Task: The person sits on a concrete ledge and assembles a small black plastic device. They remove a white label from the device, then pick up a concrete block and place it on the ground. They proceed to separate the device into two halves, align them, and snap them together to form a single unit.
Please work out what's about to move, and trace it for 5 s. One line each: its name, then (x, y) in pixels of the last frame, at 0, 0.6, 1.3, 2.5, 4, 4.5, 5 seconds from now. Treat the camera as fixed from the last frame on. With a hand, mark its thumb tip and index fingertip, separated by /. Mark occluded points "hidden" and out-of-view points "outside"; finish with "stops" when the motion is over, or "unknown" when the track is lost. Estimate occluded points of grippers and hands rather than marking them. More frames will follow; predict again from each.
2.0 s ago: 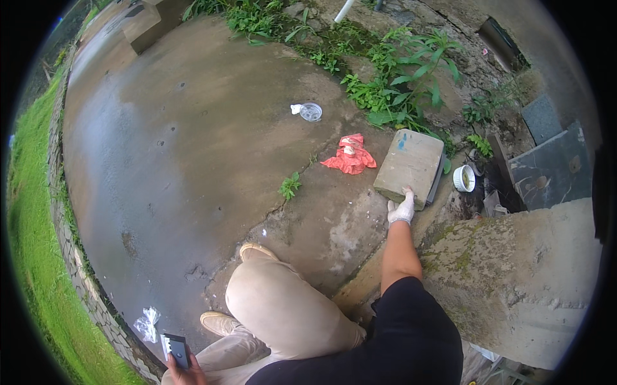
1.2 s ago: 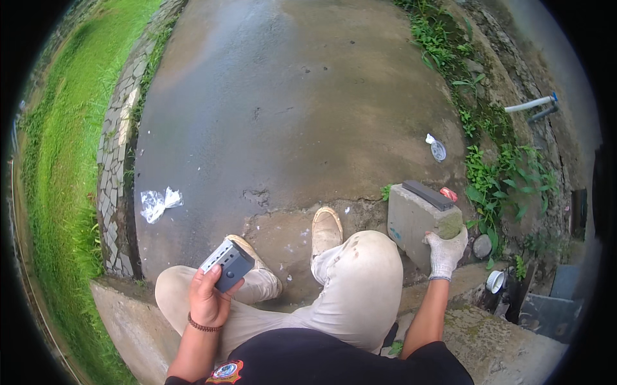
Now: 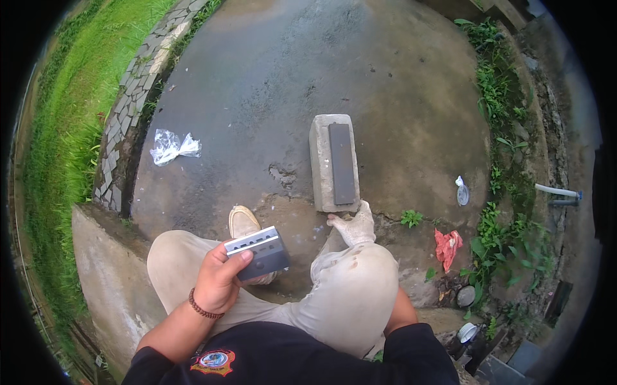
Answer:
dark flat sharpening stone: (341, 164) (346, 153) (366, 161) (344, 151) (336, 165) stops
black plastic device body: (262, 257) (266, 273) (265, 283) (270, 281) (315, 295) (112, 269) (191, 296)
slotted silver-white blade: (252, 242) (258, 253) (254, 263) (258, 260) (315, 267) (100, 262) (185, 292)
left hand: (247, 252)/(258, 241) (253, 271)/(262, 257) (247, 278)/(256, 264) (251, 278)/(260, 264) (285, 294)/(290, 264) (108, 276)/(110, 263) (189, 300)/(189, 302)
right hand: (332, 218)/(354, 202) (332, 178)/(362, 163) (371, 176)/(359, 167) (330, 178)/(353, 153) (312, 301)/(318, 275) (309, 297)/(314, 270) (304, 301)/(302, 262)

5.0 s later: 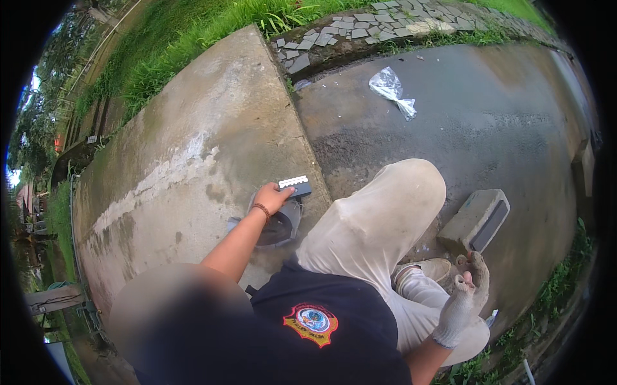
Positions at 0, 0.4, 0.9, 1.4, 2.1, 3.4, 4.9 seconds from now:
black plastic device body: (298, 190) (272, 193) (272, 193) (272, 193) (272, 193) (298, 158) (447, 257)
slotted silver-white blade: (293, 181) hidden hidden hidden hidden (317, 156) (493, 264)
left hand: (291, 190)/(282, 190) (363, 170)/(376, 159) (312, 119)/(320, 124) (318, 141)/(321, 141) (222, 158)/(223, 166) (280, 154)/(296, 148) (465, 234)/(463, 263)
right hand: (460, 278)/(475, 255) (420, 192)/(403, 124) (342, 173)/(343, 119) (327, 190)/(330, 144) (403, 166)/(402, 169) (427, 243)/(428, 231) (485, 270)/(481, 265)

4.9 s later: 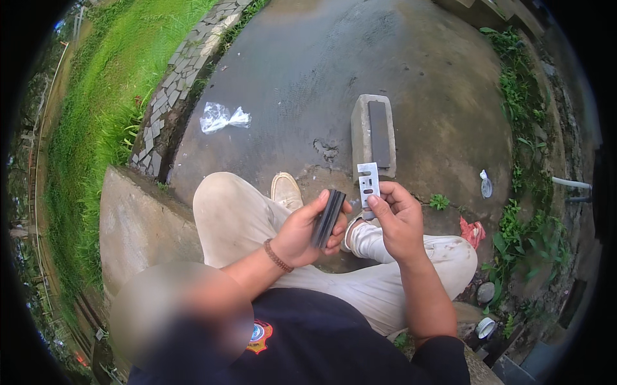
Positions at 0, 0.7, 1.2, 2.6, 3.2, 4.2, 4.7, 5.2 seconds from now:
black plastic device body: (328, 218) (333, 251) (328, 261) (321, 216) (319, 194) (331, 202) (322, 214) (335, 213)
slotted silver-white blade: (368, 186) (354, 221) (343, 230) (381, 148) (363, 157) stops
left hand: (319, 188)/(349, 209) (331, 267)/(334, 235) (331, 275)/(334, 249) (314, 237)/(317, 214) (311, 217)/(305, 192) (321, 227)/(313, 196) (312, 236)/(311, 210) (317, 237)/(321, 204)
right hand: (373, 195)/(366, 195) (342, 266)/(349, 239) (348, 271)/(350, 252) (386, 161)/(385, 156) (331, 203)/(341, 209) (327, 219)/(329, 223) (331, 228)/(333, 224) (334, 225)/(328, 228)

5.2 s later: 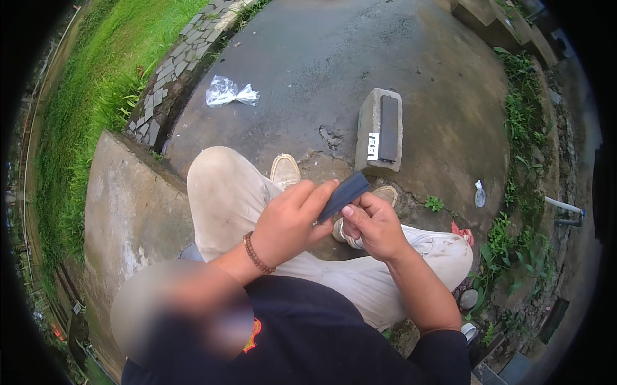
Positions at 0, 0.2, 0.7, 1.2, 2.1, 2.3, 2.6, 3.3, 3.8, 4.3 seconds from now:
black plastic device body: (342, 196) (342, 198) (343, 196) (341, 190) (338, 186) (334, 186) (332, 181) (336, 180) (338, 171) (344, 178)
black ribbed plastic plate: hidden hidden hidden hidden hidden hidden hidden hidden (354, 183) (399, 181)
left hand: (326, 217)/(337, 182) (326, 218)/(337, 185) (324, 214)/(336, 181) (332, 208)/(337, 179) (337, 207)/(333, 183) (335, 207)/(331, 184) (334, 201)/(328, 176) (335, 199)/(329, 177) (319, 172)/(343, 166) (309, 156)/(347, 162)
right hand: (345, 206)/(337, 209) (341, 211)/(345, 207) (342, 207)/(341, 204) (344, 207)/(350, 207) (353, 217)/(348, 201) (356, 214)/(346, 197) (360, 213)/(349, 190) (365, 199)/(367, 174) (353, 204)/(368, 169) (414, 196)/(397, 163)

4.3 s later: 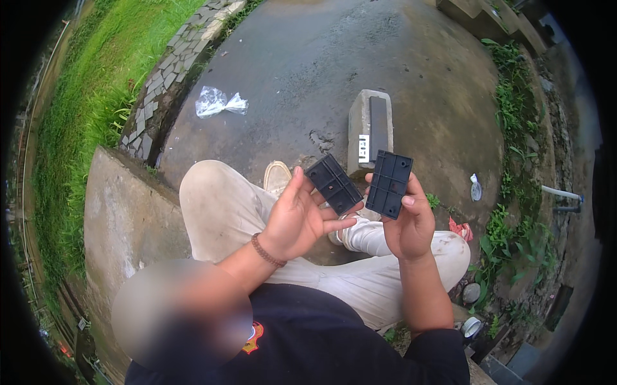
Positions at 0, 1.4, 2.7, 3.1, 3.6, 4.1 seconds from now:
black plastic device body: (334, 184) (329, 192) (339, 198) (338, 197) (343, 193) (333, 208)
black ribbed plastic plate: (389, 184) (359, 199) (348, 197) (347, 198) (351, 192) (349, 208)
left hand: (297, 165)/(336, 168) (308, 177)/(339, 174) (338, 187)/(343, 187) (337, 195)/(345, 185) (335, 215)/(338, 186) (330, 206)/(342, 194)
right hand: (405, 198)/(386, 165) (353, 220)/(364, 174) (344, 214)/(349, 179) (343, 216)/(351, 178) (339, 225)/(355, 182) (340, 232)/(358, 172)

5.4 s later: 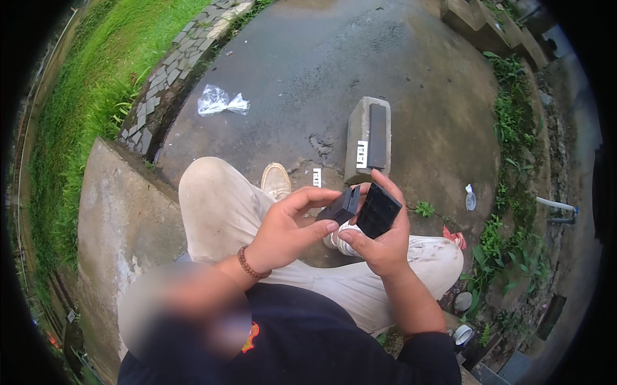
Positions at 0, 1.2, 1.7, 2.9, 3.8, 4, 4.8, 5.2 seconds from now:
black plastic device body: (339, 207) (336, 193) (331, 189) (336, 204) (334, 210) (334, 211) (368, 196) (357, 203)
black ribbed plastic plate: (377, 211) (376, 211) (374, 210) (342, 214) (341, 213) (340, 214) (323, 202) (327, 202)
black smooth plastic plate: hidden (295, 194) (295, 196) (311, 209) (312, 215) (310, 212) (294, 201) (298, 202)
left hand: (332, 224)/(334, 193) (317, 207)/(322, 195) (321, 208)/(320, 194) (330, 218)/(335, 206) (330, 227)/(335, 210) (328, 227)/(333, 209) (309, 199)/(323, 193) (309, 201)/(325, 198)
right hand: (342, 233)/(373, 171) (403, 200)/(367, 168) (396, 192)/(375, 186) (353, 207)/(363, 185) (336, 243)/(355, 182) (332, 243)/(355, 178) (356, 228)/(390, 166) (350, 236)/(377, 171)

